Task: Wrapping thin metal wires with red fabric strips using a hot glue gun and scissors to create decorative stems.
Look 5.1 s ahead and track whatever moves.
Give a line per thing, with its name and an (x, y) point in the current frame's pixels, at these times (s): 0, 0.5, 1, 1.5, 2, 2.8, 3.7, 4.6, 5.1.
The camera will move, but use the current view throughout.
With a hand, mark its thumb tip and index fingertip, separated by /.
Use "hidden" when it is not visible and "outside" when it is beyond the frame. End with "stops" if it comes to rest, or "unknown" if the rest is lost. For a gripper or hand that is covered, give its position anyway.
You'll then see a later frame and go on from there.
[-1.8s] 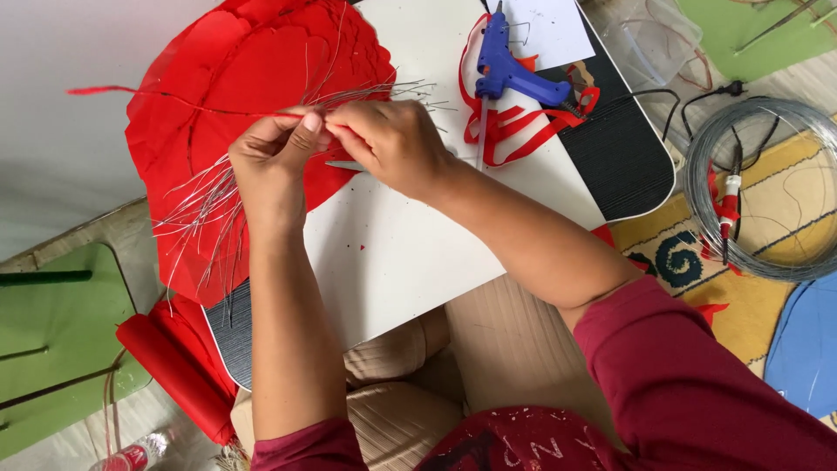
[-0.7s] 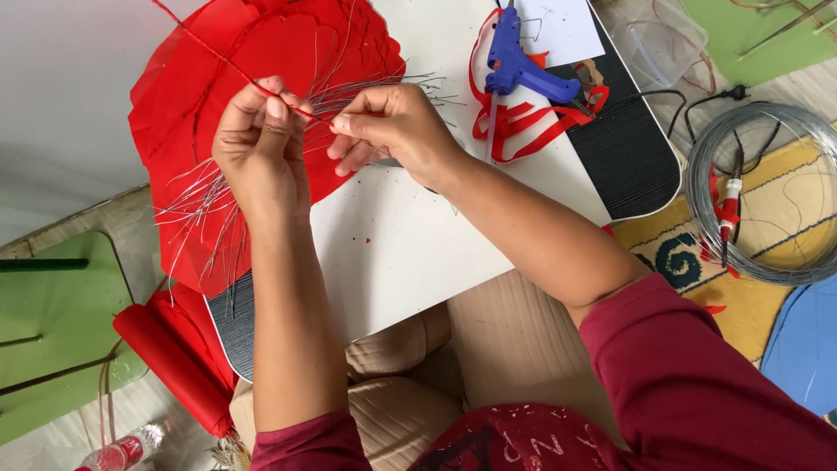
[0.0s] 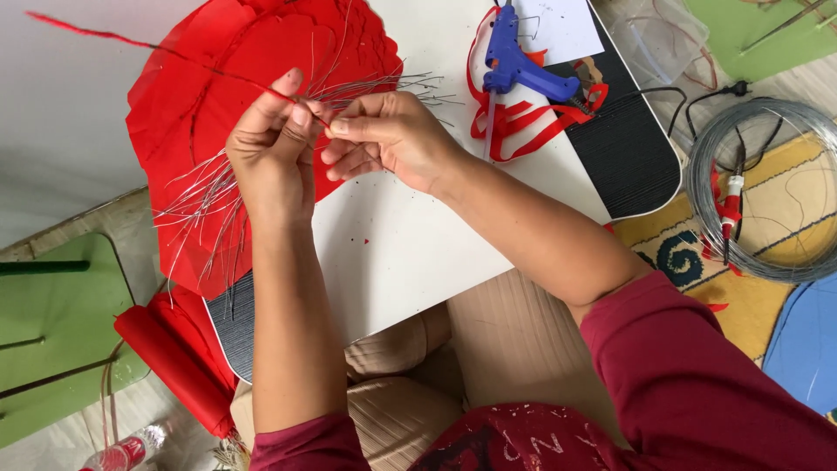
wire wrapped in red fabric strip: (242, 79) (232, 127) (228, 116) (230, 121) (224, 75) (260, 68) (244, 110) (247, 135) (240, 135)
left hand: (303, 107)/(296, 76) (186, 106)/(198, 106) (150, 108)/(170, 63) (132, 62)/(144, 38) (145, 43)/(159, 3) (307, 109)/(291, 66) (333, 123)/(319, 110) (301, 108)/(294, 88) (280, 104)/(267, 85)
right hand: (342, 127)/(339, 132) (324, 167)/(323, 174) (335, 158)/(335, 154) (341, 155)/(335, 158) (332, 143)/(331, 146) (348, 119)/(339, 119) (350, 119)/(344, 124) (364, 91)/(354, 98) (496, 12)/outside

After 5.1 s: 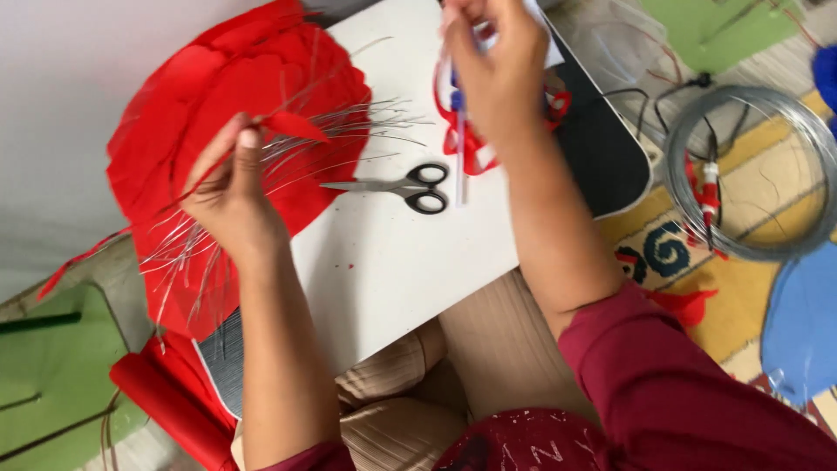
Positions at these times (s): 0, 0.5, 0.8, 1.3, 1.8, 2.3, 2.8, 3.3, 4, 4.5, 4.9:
wire wrapped in red fabric strip: (216, 167) (217, 163) (204, 167) (222, 170) (220, 173) (221, 174) (223, 176) (226, 175) (229, 180) stops
blue hot glue gun: (464, 89) (473, 71) (491, 61) (383, 143) (380, 145) (382, 157) (384, 155) (382, 160) stops
left hand: (252, 135)/(239, 118) (251, 131)/(236, 115) (241, 133)/(227, 114) (267, 135)/(249, 118) (273, 134)/(258, 117) (272, 132)/(258, 117) (272, 133)/(258, 118) (277, 135)/(261, 120) (284, 137)/(269, 123) stops
right hand: (450, 34)/(449, 22) (494, 99)/(494, 62) (468, 84)/(475, 37) (389, 172)/(384, 164) (389, 173)/(386, 164) (389, 176)/(389, 159) (393, 171)/(389, 157) (393, 171)/(389, 157) (385, 186)/(401, 162) (390, 180)/(404, 167) (390, 178)/(405, 168)

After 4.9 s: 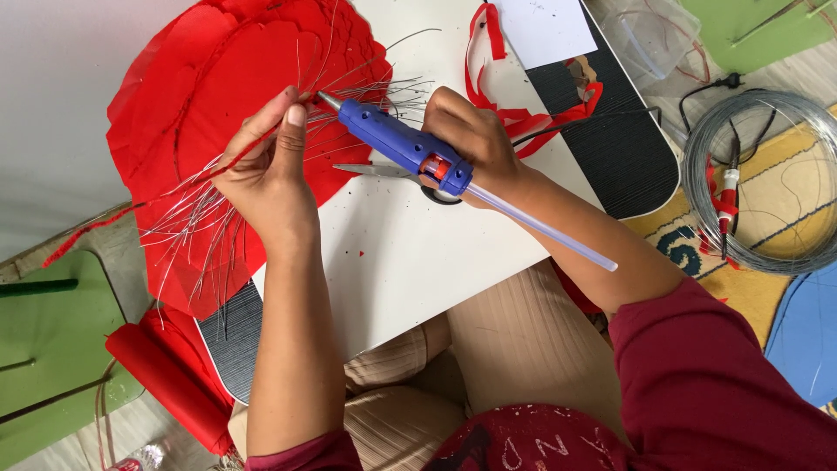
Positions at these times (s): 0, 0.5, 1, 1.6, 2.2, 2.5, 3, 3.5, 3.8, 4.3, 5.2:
wire wrapped in red fabric strip: (239, 156) (240, 155) (240, 159) (238, 166) (223, 168) (217, 144) (208, 147) (219, 139) (236, 160) (268, 187) (225, 147)
blue hot glue gun: (404, 145) (404, 144) (406, 141) (414, 131) (419, 117) (499, 34) (517, 51) (520, 64) stops
left hand: (300, 110)/(286, 94) (301, 109)/(289, 94) (302, 110)/(288, 93) (301, 111)/(291, 94) (285, 112)/(272, 95) (256, 106)/(242, 89) (254, 110)/(246, 90) (282, 107)/(271, 88) (316, 124)/(309, 107) (341, 141)/(347, 128) (288, 110)/(284, 93)
right hand: (409, 161)/(426, 151) (410, 160)/(425, 141) (412, 159)/(427, 138) (410, 151)/(427, 131) (421, 126)/(438, 110) (502, 62)/(526, 32) (508, 56)/(514, 15) (324, 91)/(341, 104) (357, 94)/(372, 100) (381, 120)/(389, 129) (368, 80)/(375, 58)

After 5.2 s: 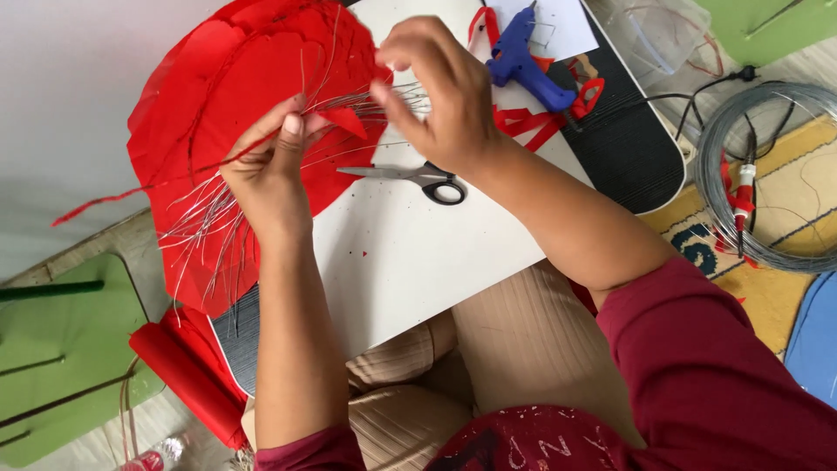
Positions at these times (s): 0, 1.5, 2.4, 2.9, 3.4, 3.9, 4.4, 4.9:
wire wrapped in red fabric strip: (242, 153) (273, 173) (245, 149) (244, 164) (270, 161) (245, 107) (239, 127) (258, 132)
left hand: (300, 117)/(296, 101) (330, 138)/(334, 125) (290, 117)/(296, 101) (290, 123)/(275, 101) (280, 124)/(304, 111) (296, 119)/(303, 125) (297, 123)/(305, 131) (278, 121)/(297, 129)
right hand: (373, 86)/(379, 65) (383, 144)/(383, 150) (352, 119)/(364, 121) (356, 124)/(371, 123) (366, 127)/(376, 130) (357, 133)/(364, 139) (364, 130)/(362, 139) (354, 136)/(353, 135)

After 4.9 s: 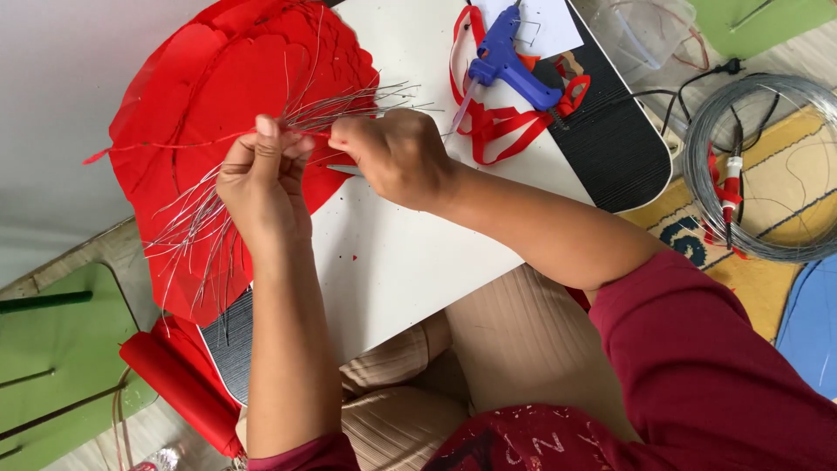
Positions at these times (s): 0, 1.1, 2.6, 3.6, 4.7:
wire wrapped in red fabric strip: (238, 135) (230, 148) (293, 179) (289, 243) (232, 118)
left hand: (258, 124)/(279, 131) (285, 133)/(295, 147) (328, 186)/(327, 167) (306, 156)/(347, 176) (320, 145)/(331, 144)
right hand: (336, 136)/(335, 136) (338, 142)/(329, 142) (334, 152)/(345, 161) (352, 141)/(366, 148) (349, 138)/(354, 147)

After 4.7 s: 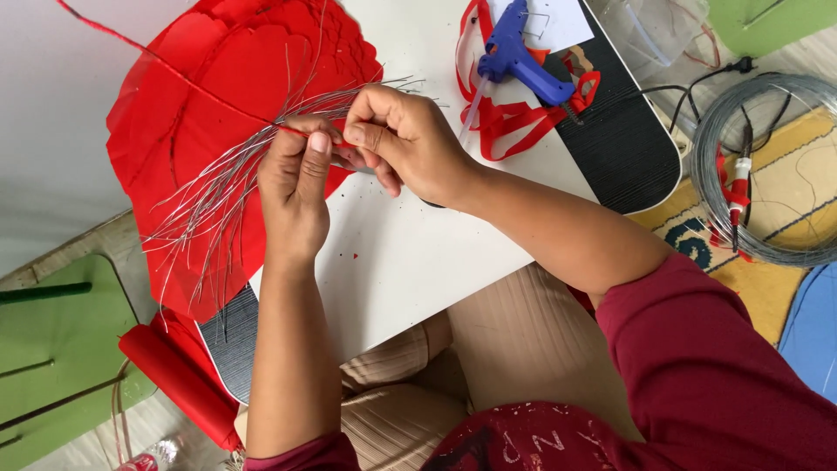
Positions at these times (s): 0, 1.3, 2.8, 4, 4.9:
wire wrapped in red fabric strip: (235, 109) (178, 211) (117, 162) (146, 184) (155, 182)
blue hot glue gun: (513, 56) (517, 53) (369, 81) (364, 118) (370, 109)
left hand: (324, 137)/(334, 137) (261, 128)/(266, 125) (233, 97)/(244, 93) (250, 103)/(260, 98) (251, 103)/(258, 97)
right hand: (353, 131)/(358, 140) (529, 74)/(555, 31) (388, 120)/(378, 93) (380, 145)/(378, 112) (391, 136)/(386, 102)

